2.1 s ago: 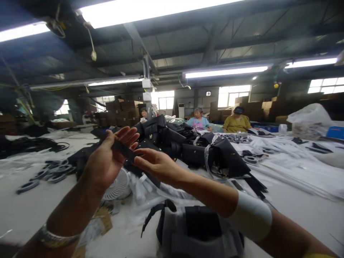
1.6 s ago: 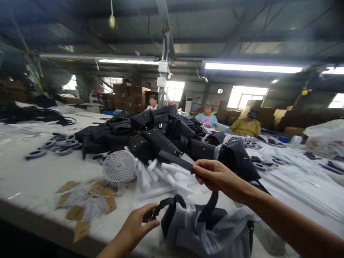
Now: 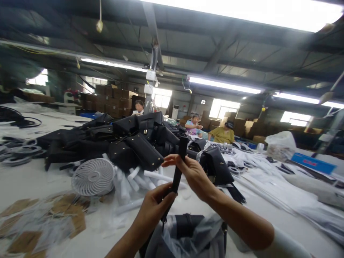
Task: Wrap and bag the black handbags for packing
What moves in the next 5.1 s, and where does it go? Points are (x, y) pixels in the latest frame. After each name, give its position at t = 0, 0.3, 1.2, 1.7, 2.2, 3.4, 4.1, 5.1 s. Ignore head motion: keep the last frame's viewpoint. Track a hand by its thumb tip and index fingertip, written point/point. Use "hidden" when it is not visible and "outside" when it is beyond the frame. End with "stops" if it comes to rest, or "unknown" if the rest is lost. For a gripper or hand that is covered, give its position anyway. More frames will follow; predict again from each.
black handbag with buckled strap: (185, 235) (190, 234) (183, 236) (178, 233) (178, 238) (178, 236) (172, 234) (179, 234)
translucent white strap sleeve: (196, 231) (198, 218) (200, 210) (198, 211) (193, 214) (198, 214) (189, 219) (191, 219)
left hand: (176, 192)/(177, 184) (180, 193)/(180, 186) (178, 197)/(179, 194) (174, 193)/(175, 190) (172, 194)/(172, 189) (168, 187)/(170, 187) (156, 204)/(156, 194) (152, 207)/(152, 194)
right hand: (176, 156)/(166, 161) (202, 151)/(195, 153) (202, 167)/(197, 172) (199, 167)/(195, 171) (180, 181)/(178, 183) (166, 158)/(164, 154) (166, 176)/(173, 183) (161, 216)/(145, 177)

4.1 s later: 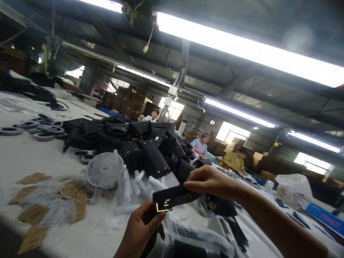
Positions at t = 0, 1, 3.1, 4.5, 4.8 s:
black handbag with buckled strap: (180, 245) (185, 248) (171, 249) (175, 254) (178, 253)
translucent white strap sleeve: (199, 234) (199, 237) (206, 221) (192, 232) (193, 234)
left hand: (165, 211)/(164, 202) (161, 213)/(161, 201) (113, 242)/(115, 243) (134, 219)/(141, 214) (155, 213)/(153, 209)
right hand: (186, 185)/(188, 194) (170, 225)/(160, 181) (174, 207)/(170, 200) (179, 198)/(169, 190) (167, 222)/(160, 207)

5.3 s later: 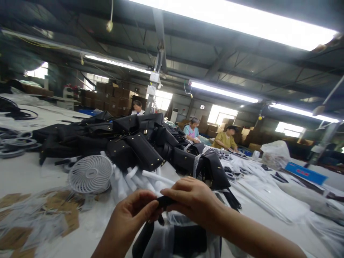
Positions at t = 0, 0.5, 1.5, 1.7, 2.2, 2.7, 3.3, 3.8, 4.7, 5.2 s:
black handbag with buckled strap: (178, 238) (187, 238) (188, 239) (186, 237) (187, 239) (186, 237) (184, 239) (182, 237) (181, 239) (178, 242)
translucent white strap sleeve: (190, 218) (192, 219) (190, 225) (187, 225) (190, 229) (193, 228) (189, 230) (187, 230) (186, 228) hidden
left hand: (161, 200)/(157, 199) (166, 211)/(165, 197) (164, 212)/(165, 202) (165, 211)/(164, 202) (164, 214)/(161, 206) (163, 218)/(160, 210) (162, 220)/(159, 211) (163, 221)/(161, 211) (162, 221)/(161, 211) (157, 222)/(159, 204)
right hand: (166, 212)/(159, 195) (178, 194)/(176, 188) (169, 206)/(163, 195) (169, 210)/(166, 202) (171, 211)/(166, 205) (171, 213)/(165, 209) (171, 217)/(164, 211) (166, 214)/(165, 214) (166, 206)/(159, 201) (158, 236)/(154, 208)

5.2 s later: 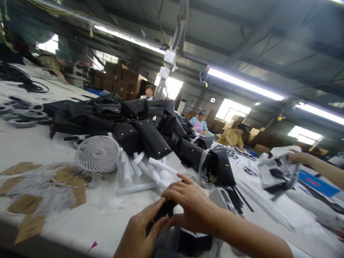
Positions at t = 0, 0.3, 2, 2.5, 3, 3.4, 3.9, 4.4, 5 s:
black handbag with buckled strap: (188, 242) (187, 246) (179, 245) (184, 247) (190, 245) (199, 243) (200, 245) (193, 247) (188, 245)
translucent white strap sleeve: hidden hidden (205, 221) (224, 212) (234, 209) (213, 189) hidden hidden hidden
left hand: (164, 215)/(167, 197) (162, 217)/(161, 206) unknown
right hand: (166, 231)/(162, 200) (166, 221)/(156, 199) (178, 214)/(170, 195) (184, 206)/(169, 187) (196, 201)/(179, 183) (207, 202)/(190, 189) (186, 213)/(176, 194) (173, 222)/(167, 204) (175, 212)/(172, 211)

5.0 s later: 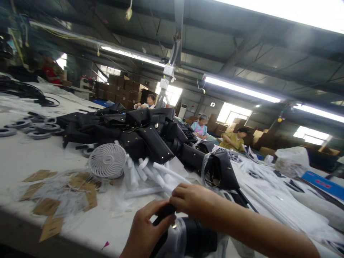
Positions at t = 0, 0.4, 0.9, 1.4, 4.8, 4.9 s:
black handbag with buckled strap: (191, 237) (194, 240) (197, 239) (203, 237) outside outside
translucent white strap sleeve: hidden (196, 220) (200, 225) (212, 218) (240, 230) (195, 225)
left hand: (173, 217)/(173, 203) (171, 214)/(169, 205) (172, 215)/(169, 204) (181, 205)/(172, 187) unknown
right hand: (178, 209)/(176, 208) (184, 188)/(174, 181) (176, 196)/(174, 199) (194, 152)/(189, 158) (192, 194)/(186, 187) (194, 197)/(188, 189)

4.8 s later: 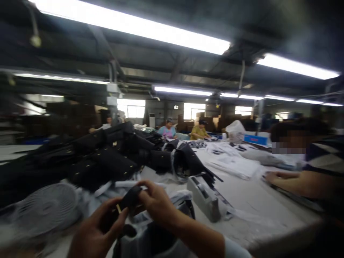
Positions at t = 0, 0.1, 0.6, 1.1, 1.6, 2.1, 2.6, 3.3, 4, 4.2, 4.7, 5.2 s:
black handbag with buckled strap: (159, 235) (147, 245) (148, 243) (147, 242) (150, 246) (156, 241) (161, 236) (165, 229) (142, 246) (140, 246) (139, 246) (141, 253)
translucent white strap sleeve: (177, 199) (139, 217) (147, 212) (145, 212) (149, 213) (178, 196) (177, 197) (137, 215) (140, 217) (140, 217) (141, 216) hidden
right hand: (133, 192)/(130, 188) (135, 193)/(132, 189) (136, 188)/(134, 186) (139, 190)/(136, 184) (135, 192)/(128, 189) (124, 224)/(122, 192) (132, 228)/(126, 215) (136, 227)/(134, 203) (142, 196)/(132, 198) (142, 193)/(134, 195) (143, 195)/(135, 192) (139, 202)/(128, 194)

